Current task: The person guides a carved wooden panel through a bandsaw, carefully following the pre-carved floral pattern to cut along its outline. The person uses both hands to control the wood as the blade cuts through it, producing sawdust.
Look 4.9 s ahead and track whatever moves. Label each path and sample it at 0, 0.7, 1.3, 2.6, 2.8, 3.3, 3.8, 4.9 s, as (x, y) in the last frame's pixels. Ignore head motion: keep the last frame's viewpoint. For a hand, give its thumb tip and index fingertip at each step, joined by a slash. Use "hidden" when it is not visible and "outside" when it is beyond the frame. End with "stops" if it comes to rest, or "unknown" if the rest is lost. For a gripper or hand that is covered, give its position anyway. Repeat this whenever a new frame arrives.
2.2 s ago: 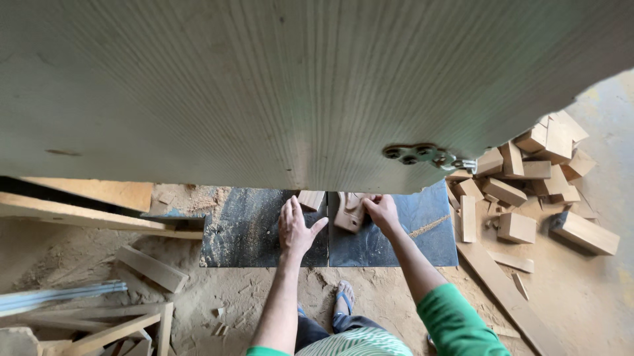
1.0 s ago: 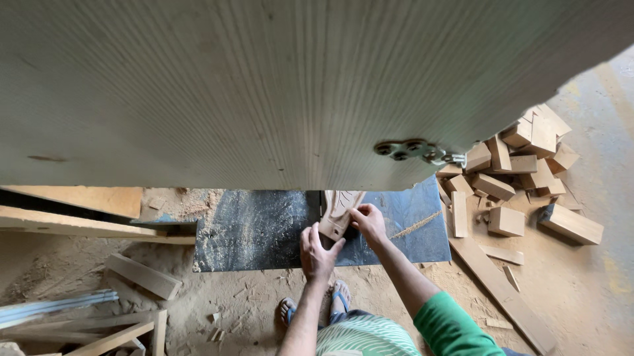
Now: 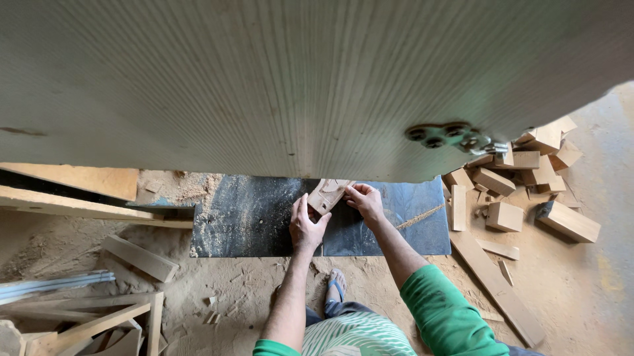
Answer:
carved wooden panel: (329, 194) (329, 193) (324, 193) (335, 238) (336, 247) (316, 252) (288, 280) (309, 279)
left hand: (331, 212)/(304, 189) (330, 214)/(304, 191) (330, 207)/(303, 184) (239, 223)/(249, 204) (246, 213)/(251, 186) (302, 291)/(279, 276) (268, 344)/(258, 319) (286, 345)/(279, 323)
right hand: (342, 179)/(341, 183) (341, 182)/(340, 184) (341, 176)/(338, 179) (405, 252)/(429, 220) (413, 254)/(446, 235) (376, 301)/(371, 301) outside (331, 238)/(333, 221)

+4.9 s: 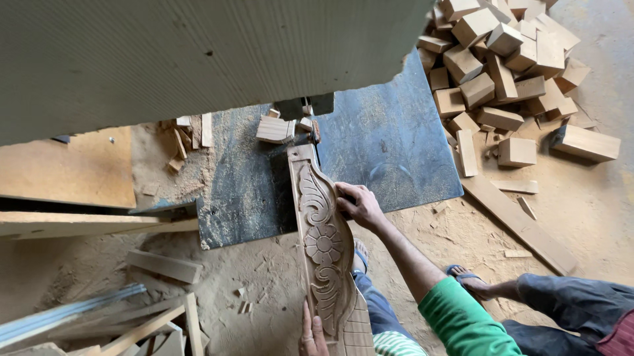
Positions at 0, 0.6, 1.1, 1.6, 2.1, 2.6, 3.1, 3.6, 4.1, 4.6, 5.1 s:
carved wooden panel: (325, 244) (326, 239) (329, 238) (330, 239) (332, 234) (331, 230) (334, 235) (333, 227) (330, 223) (323, 219) (332, 232)
left hand: (315, 311)/(304, 293) (317, 311)/(306, 295) (322, 308)/(310, 291) (324, 307)/(312, 291) (329, 306)/(316, 288) (328, 299)/(314, 281) (333, 305)/(319, 285) (331, 297)/(318, 279) (324, 294)/(313, 277) (315, 287)/(304, 272) (328, 303)/(315, 286)
right hand: (338, 199)/(337, 182) (326, 196)/(336, 175) (335, 190)/(338, 174) (336, 189)/(339, 172) (338, 188)/(341, 171) (336, 181)/(339, 166) (340, 186)/(343, 172) (338, 179)/(341, 166) (334, 174)/(338, 161) (330, 170)/(336, 159) (338, 184)/(343, 173)

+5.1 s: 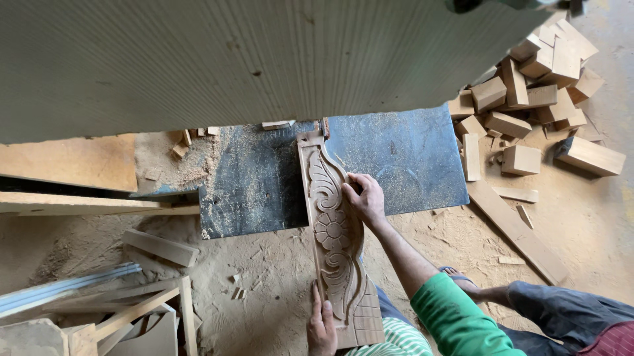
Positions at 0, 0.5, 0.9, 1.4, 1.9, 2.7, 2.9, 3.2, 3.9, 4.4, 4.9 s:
carved wooden panel: (334, 231) (335, 226) (331, 223) (326, 218) (326, 215) (332, 223) (333, 227) (334, 225) (327, 215) (327, 213) (330, 220)
left hand: (325, 301)/(313, 283) (328, 295)/(315, 278) (322, 291)/(311, 274) (311, 286)/(301, 269) (313, 282)/(303, 265) (322, 293)/(311, 276) (326, 297)/(314, 280) (325, 294)/(313, 277) (314, 282)/(304, 267) (316, 281)/(305, 264) (320, 288)/(309, 271)
right hand: (344, 185)/(349, 174) (344, 179)/(349, 169) (341, 175)/(346, 164) (335, 171)/(343, 160) (334, 168)/(342, 157) (341, 177)/(347, 166) (342, 181)/(348, 170) (341, 177)/(347, 167) (335, 168)/(342, 158) (334, 165)/(342, 156) (339, 173)/(346, 163)

